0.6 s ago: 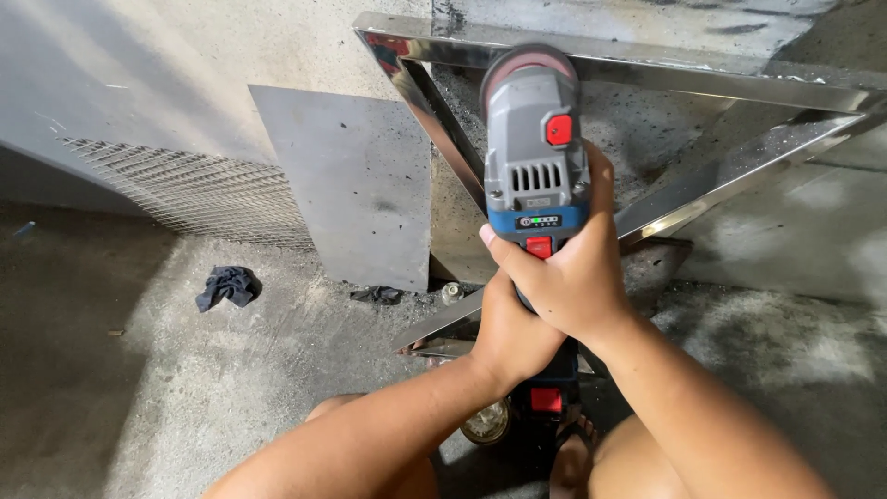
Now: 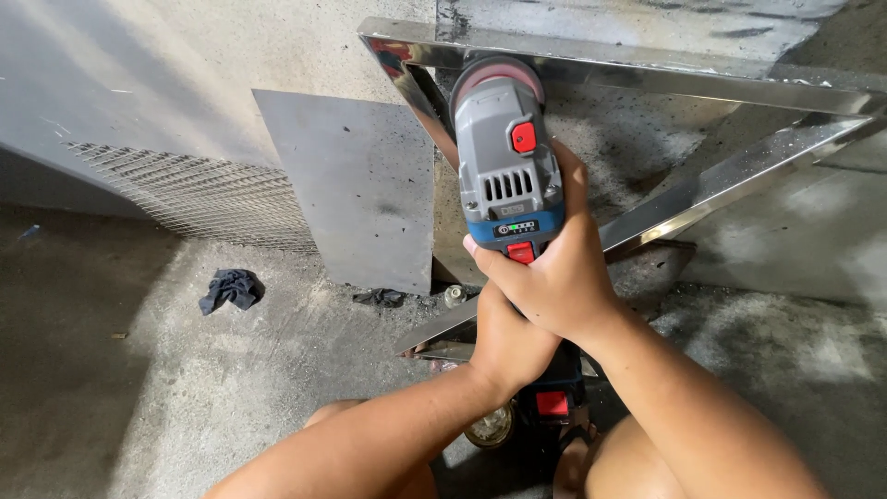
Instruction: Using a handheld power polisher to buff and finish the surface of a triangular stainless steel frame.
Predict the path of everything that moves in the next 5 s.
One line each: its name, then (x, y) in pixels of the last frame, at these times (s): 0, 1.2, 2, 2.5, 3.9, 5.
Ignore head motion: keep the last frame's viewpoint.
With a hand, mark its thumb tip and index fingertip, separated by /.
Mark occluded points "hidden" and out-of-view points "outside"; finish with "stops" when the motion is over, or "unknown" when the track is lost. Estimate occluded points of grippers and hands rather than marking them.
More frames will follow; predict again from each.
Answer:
gray and blue cordless polisher: (518, 236) (528, 246) (569, 251) (567, 247) (573, 219) (556, 229)
left hand: (577, 292)/(575, 255) (578, 304)/(574, 266) (586, 317)/(575, 281) (585, 313)/(572, 275) (582, 290)/(571, 252) (572, 294)/(563, 259)
right hand: (475, 242)/(541, 140) (485, 251)/(550, 157) (520, 245)/(598, 175) (516, 240)/(592, 180) (522, 213)/(615, 141) (508, 220)/(595, 149)

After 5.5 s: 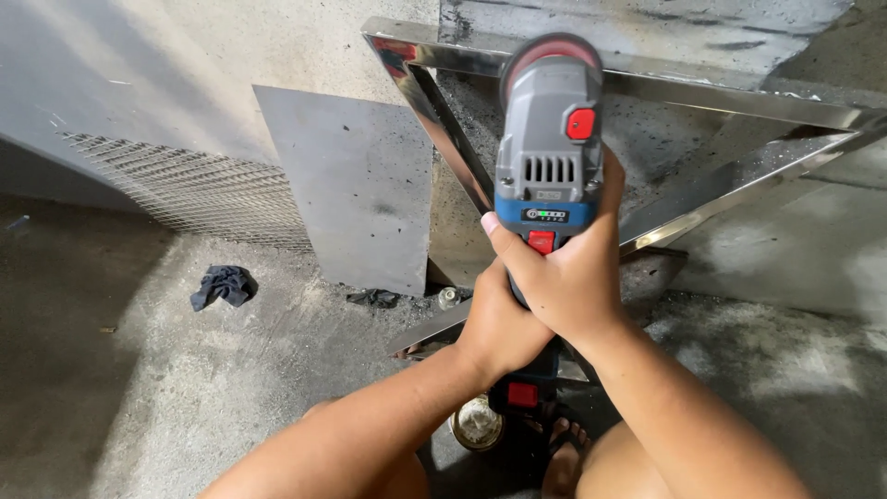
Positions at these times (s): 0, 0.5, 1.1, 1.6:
gray and blue cordless polisher: (543, 225) (526, 236) stops
right hand: (493, 219)/(579, 141) (481, 236)/(560, 145) (486, 245)/(555, 155) (484, 238)/(563, 152)

